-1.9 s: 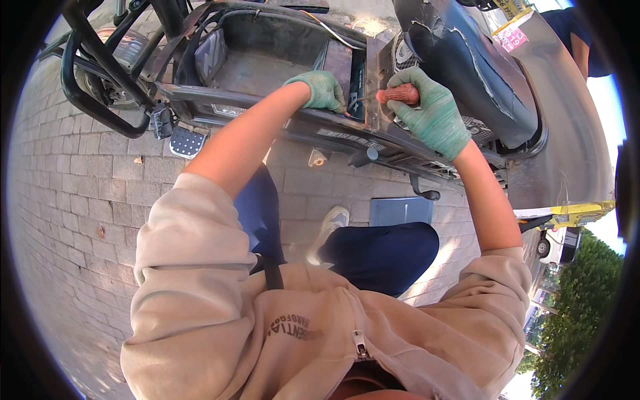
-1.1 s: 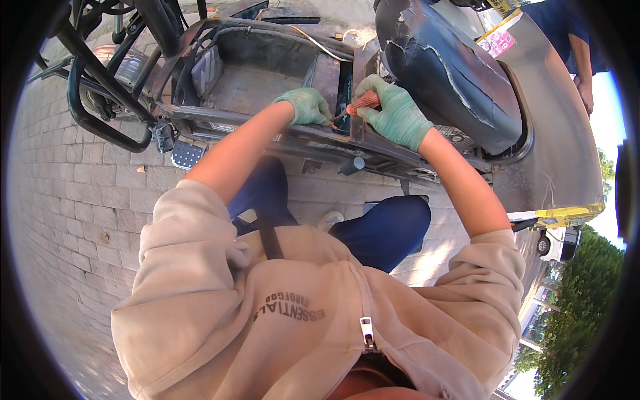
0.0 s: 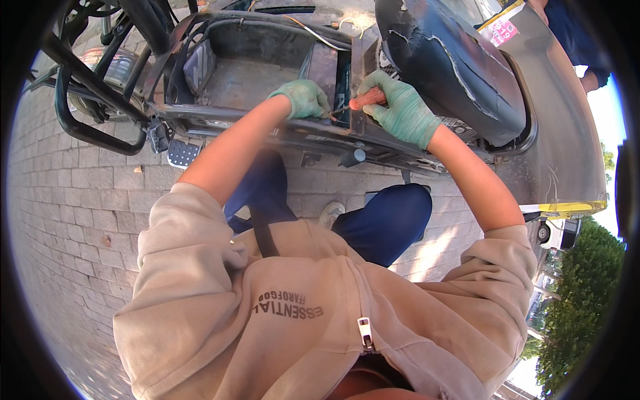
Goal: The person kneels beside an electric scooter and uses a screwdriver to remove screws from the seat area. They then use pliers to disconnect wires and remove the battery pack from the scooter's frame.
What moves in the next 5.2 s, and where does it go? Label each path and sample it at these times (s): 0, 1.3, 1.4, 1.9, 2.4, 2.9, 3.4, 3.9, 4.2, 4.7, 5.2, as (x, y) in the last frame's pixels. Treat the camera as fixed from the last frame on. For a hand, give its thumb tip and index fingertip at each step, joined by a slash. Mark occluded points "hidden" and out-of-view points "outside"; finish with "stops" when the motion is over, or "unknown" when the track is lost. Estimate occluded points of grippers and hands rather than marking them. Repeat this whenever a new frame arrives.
right hand: (367, 108)/(364, 93) (370, 111)/(374, 99) (369, 113)/(370, 100) (360, 104)/(360, 96) (358, 98)/(363, 90) (366, 98)/(372, 91) (367, 102)/(362, 89) (373, 106)/(368, 92) (351, 103)/(357, 92) (365, 113)/(379, 108) (352, 110)/(356, 103)

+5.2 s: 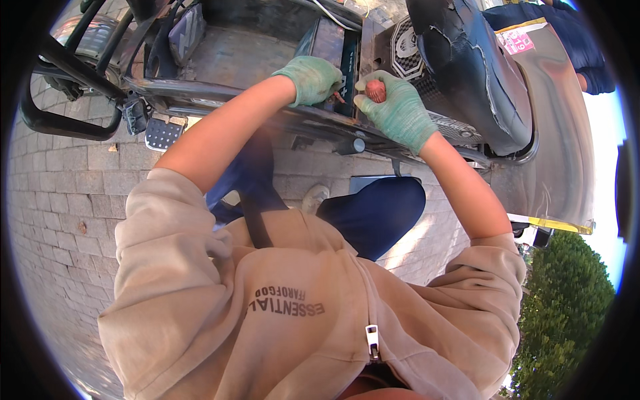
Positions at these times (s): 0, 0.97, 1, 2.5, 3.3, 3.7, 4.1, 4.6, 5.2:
red-handled screwdriver: (375, 91) (342, 83) (341, 83) (341, 80) (384, 85) (386, 85) (369, 91) stops
left hand: (330, 90)/(329, 89) (325, 96)/(324, 91) (326, 96)/(325, 91) (325, 97)/(323, 93) (334, 104)/(322, 90) (331, 104)/(325, 92) (336, 107)/(322, 90) stops
right hand: (363, 99)/(367, 91) (336, 97)/(341, 100) (336, 97)/(341, 100) (336, 97)/(338, 96) (390, 91)/(399, 73) (401, 90)/(400, 78) (381, 91)/(377, 89) unknown

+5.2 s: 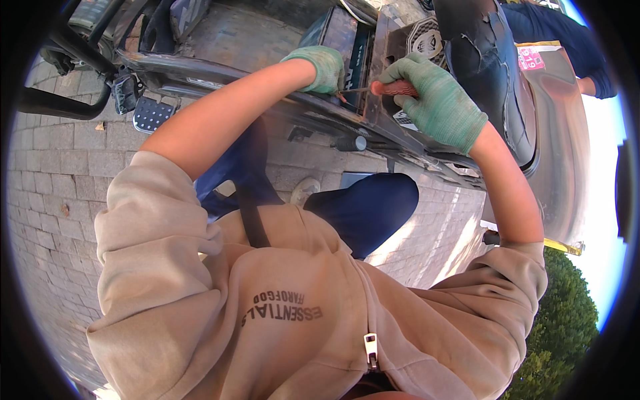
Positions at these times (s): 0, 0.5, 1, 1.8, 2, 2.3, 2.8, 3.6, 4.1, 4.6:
left hand: (341, 104)/(329, 83) (335, 96)/(335, 88) (336, 99)/(341, 93) (336, 99)/(341, 93) (336, 98)/(340, 92) (335, 98)/(340, 92) (335, 95)/(340, 91) (333, 95)/(334, 90) (329, 93)/(334, 90) (337, 78)/(336, 76)
right hand: (396, 91)/(391, 79) (403, 100)/(397, 81) (394, 92)/(395, 71) (393, 90)/(395, 81) (392, 88)/(396, 80) (384, 79)/(388, 69) (392, 98)/(389, 85) (390, 98)/(394, 84) (393, 104)/(396, 91) (394, 107)/(392, 88)

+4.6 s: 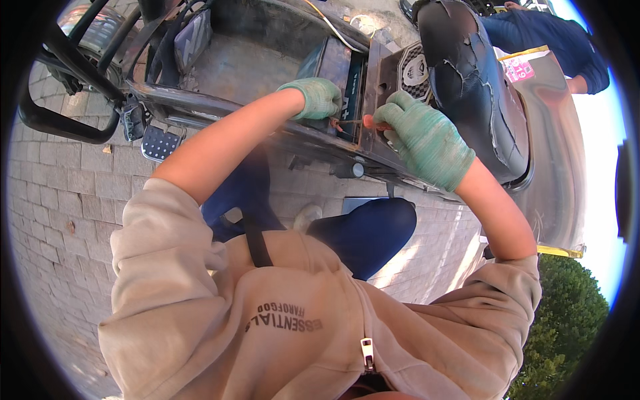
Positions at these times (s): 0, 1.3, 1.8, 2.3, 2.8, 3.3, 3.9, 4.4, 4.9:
left hand: (333, 108)/(332, 106) (328, 126)/(333, 121) (327, 126)/(331, 121) (327, 127)/(331, 122) (327, 125)/(332, 121) (325, 126)/(331, 121) (328, 122)/(332, 116) (330, 101)/(318, 98) (325, 125)/(331, 121)
right hand: (386, 135)/(383, 117) (379, 122)/(379, 109) (381, 124)/(384, 108) (384, 136)/(379, 118) (387, 138)/(386, 122) (388, 133)/(384, 122) (386, 129)/(390, 114) (386, 132)/(384, 119) (381, 128)/(382, 117)

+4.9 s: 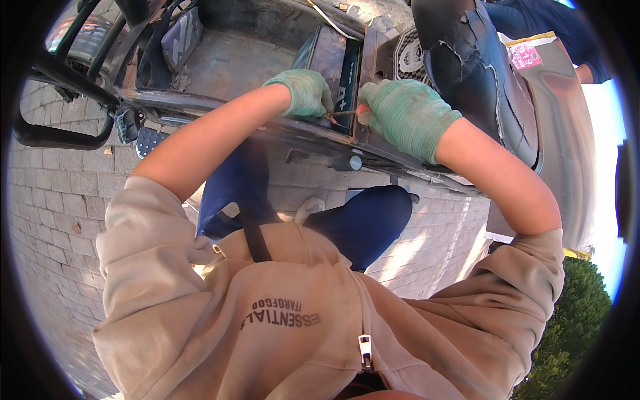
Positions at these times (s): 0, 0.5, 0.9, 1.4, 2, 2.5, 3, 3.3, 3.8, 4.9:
red-handled screwdriver: (361, 110) (359, 105) (361, 100) (354, 99) (340, 109) (328, 105) (330, 112) (329, 112) (342, 131) hidden
left hand: (319, 117)/(327, 112) (320, 114)/(327, 111) (327, 86)/(328, 81) (319, 51)/(315, 48) (331, 294)/(328, 284) (325, 324)/(323, 314) (393, 301)/(385, 289) (388, 282)/(381, 271) (399, 234)/(386, 228) (379, 158)/(365, 147)
right hand: (376, 119)/(377, 107) (380, 107)/(375, 98) (372, 98)/(372, 90) (381, 98)/(362, 87) (357, 115)/(351, 106) (346, 108)/(338, 106) (346, 118)/(334, 108) (352, 142)/(344, 113) (348, 153)/(357, 125) (343, 125)/(351, 122)

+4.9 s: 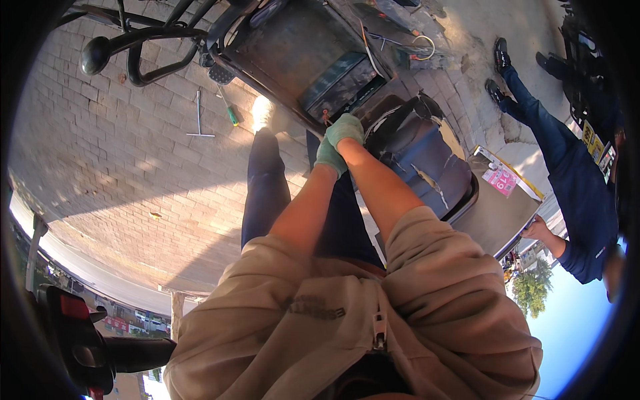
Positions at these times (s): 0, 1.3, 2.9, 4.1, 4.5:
red-handled screwdriver: hidden hidden (343, 12) (335, 3) (331, 24)
metal T-handle socket wrench: (394, 42) (394, 42) (376, 69) (389, 60) (464, 65)
left hand: (345, 151)/(345, 138) (336, 149)/(336, 130) (343, 11)/(336, 10) (345, 5)/(330, 8) (336, 2)/(331, 14)
right hand: (329, 129)/(337, 128) (322, 126)/(321, 119) (382, 46)/(384, 48) (401, 54)/(400, 55) (477, 65)/(470, 61)

